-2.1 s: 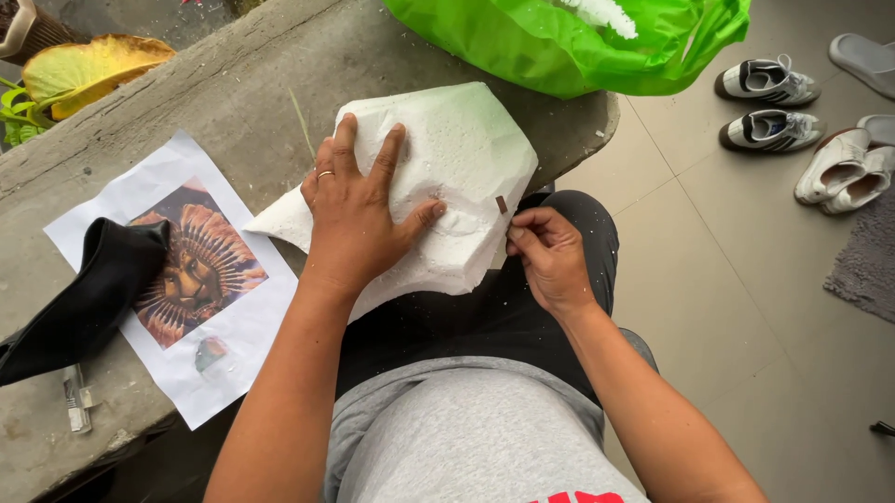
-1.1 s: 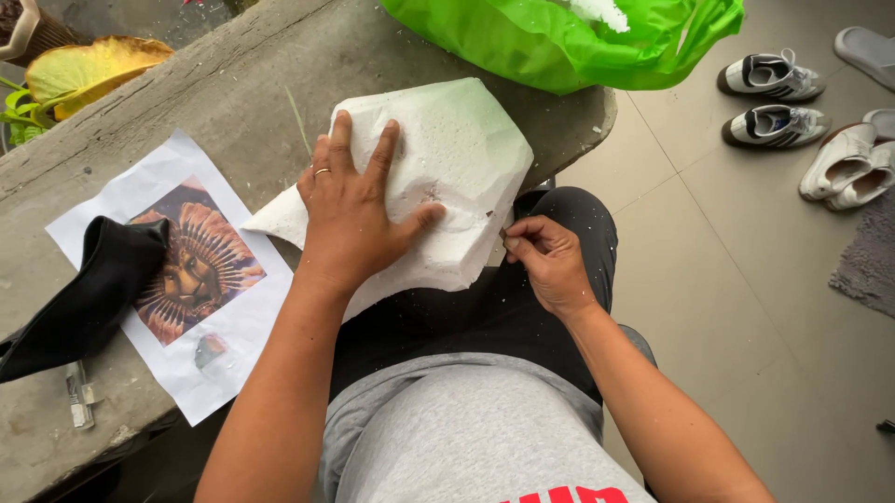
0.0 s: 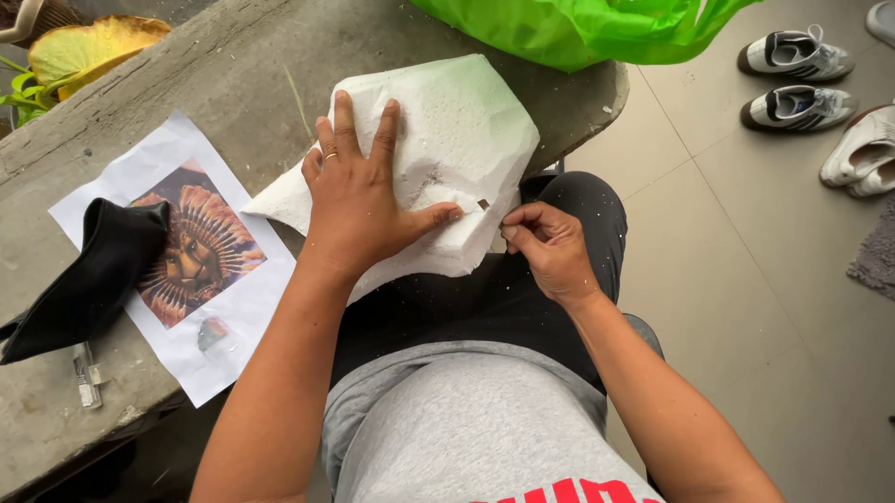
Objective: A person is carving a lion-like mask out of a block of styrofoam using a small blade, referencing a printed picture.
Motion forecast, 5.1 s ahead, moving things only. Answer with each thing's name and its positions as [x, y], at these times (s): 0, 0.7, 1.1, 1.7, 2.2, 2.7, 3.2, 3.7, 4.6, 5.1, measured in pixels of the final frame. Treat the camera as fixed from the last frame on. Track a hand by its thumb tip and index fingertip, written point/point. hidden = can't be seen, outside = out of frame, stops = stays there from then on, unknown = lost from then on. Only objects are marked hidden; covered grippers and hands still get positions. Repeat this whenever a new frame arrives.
white styrofoam mask: [415, 166] [425, 166] [426, 164] [424, 165] [416, 171] [402, 182] [372, 193] [372, 193] [372, 193] [361, 190]
small dark blade: [492, 217] [490, 226] [488, 230] [486, 240] [483, 242] [476, 239] [495, 240] [504, 228] [578, 34] [503, 205]
small styrofoam wedge: hidden hidden hidden [502, 217] [501, 224] [500, 213] [506, 197] [516, 192] hidden hidden
left hand: [458, 212]/[391, 101] [459, 214]/[391, 101] [457, 210]/[389, 101] [457, 212]/[392, 102] [455, 211]/[389, 101] [451, 200]/[384, 99] [491, 216]/[472, 194] [490, 203]/[480, 201] outside [323, 121]/[307, 109]
right hand: [505, 229]/[506, 222] [506, 237]/[504, 232] [505, 240]/[502, 237] [501, 248]/[500, 244] [499, 250]/[500, 247] [498, 245]/[498, 242] [502, 240]/[502, 226] [510, 228]/[509, 222] [622, 75]/[620, 24] [510, 222]/[510, 220]

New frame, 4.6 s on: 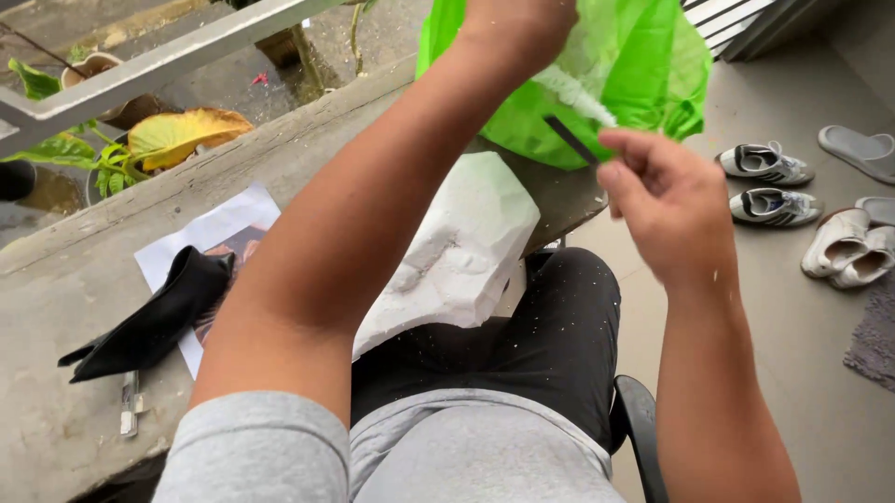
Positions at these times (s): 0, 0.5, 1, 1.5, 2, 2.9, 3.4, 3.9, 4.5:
white styrofoam mask: [441, 245] [410, 240] [390, 236] [341, 199] [264, 173] [196, 122] [267, 161] [353, 236] [341, 226]
small dark blade: [572, 141] [515, 263] [507, 233] [443, 137] [445, 116] [468, 175] [483, 170] [492, 186] [506, 201]
left hand: [534, 26]/[532, 11] [375, 191]/[361, 182] [370, 228]/[346, 202] [352, 208]/[317, 191] [267, 205]/[248, 188] [244, 176]/[216, 165] [302, 209]/[284, 192] [363, 268]/[350, 251] [366, 285]/[350, 254]
right hand: [604, 169]/[601, 136] [520, 277]/[520, 276] [513, 249]/[511, 247] [457, 157]/[456, 153] [455, 135]/[454, 130] [477, 190]/[474, 185] [492, 188]/[491, 181] [500, 201]/[500, 196] [521, 216]/[519, 209]

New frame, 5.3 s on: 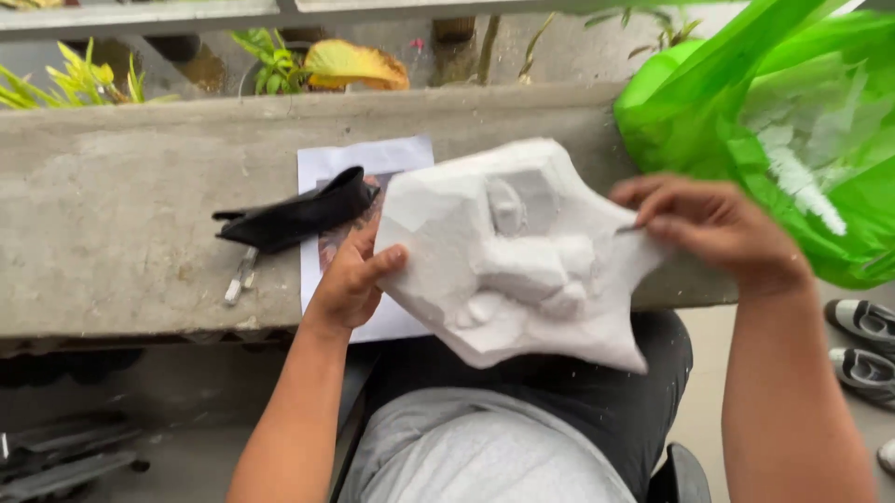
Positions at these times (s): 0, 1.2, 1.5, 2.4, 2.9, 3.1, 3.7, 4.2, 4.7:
white styrofoam mask: [510, 258] [517, 215] [510, 214] [518, 207] [528, 200] [527, 192] [528, 180] [538, 168] [535, 160]
small dark blade: [631, 228] [647, 266] [649, 261] [613, 245] [628, 215] [625, 223] [626, 216] [632, 212] [608, 210]
left hand: [401, 253]/[415, 219] [491, 311]/[486, 271] [490, 304]/[486, 270] [468, 278]/[477, 262] [477, 273]/[481, 257] [473, 267]/[476, 249] [477, 262]/[479, 240] [485, 258]/[486, 235] [478, 242]/[481, 221]
right hand: [651, 227]/[640, 227] [633, 298]/[642, 289] [638, 291]/[644, 285] [623, 274]/[628, 263] [638, 250]/[642, 243] [630, 257]/[636, 253] [629, 254]/[634, 250] [641, 246]/[644, 241] [622, 248]/[627, 241]

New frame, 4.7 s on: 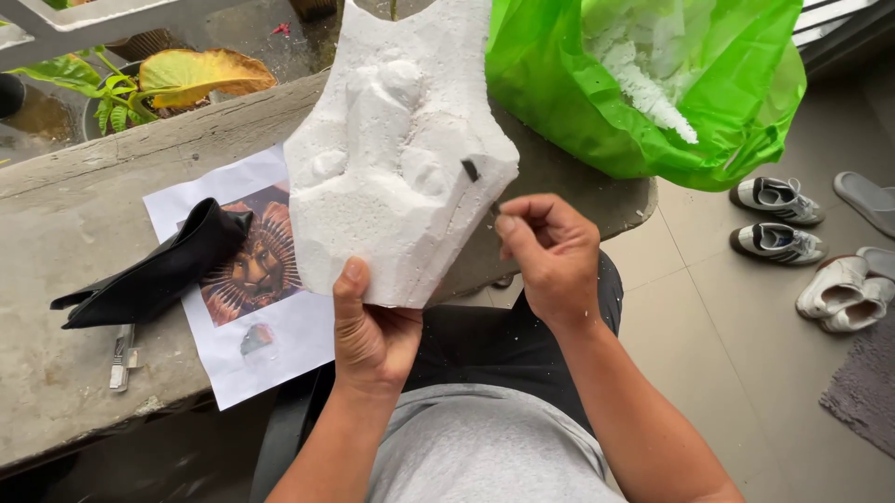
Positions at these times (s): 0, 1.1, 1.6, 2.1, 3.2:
white styrofoam mask: [389, 151] [390, 143] [403, 142] [411, 140] [341, 119]
small dark blade: [478, 183] [467, 207] [458, 194] [458, 207] [477, 158]
left hand: [352, 257]/[357, 229] [359, 244]/[362, 216] [368, 237]/[370, 212] [369, 227]/[380, 206] [349, 197]/[361, 187]
right hand: [502, 219]/[506, 210] [489, 236]/[493, 228] [481, 226]/[486, 220] [481, 237]/[485, 233] [494, 185]/[494, 173]

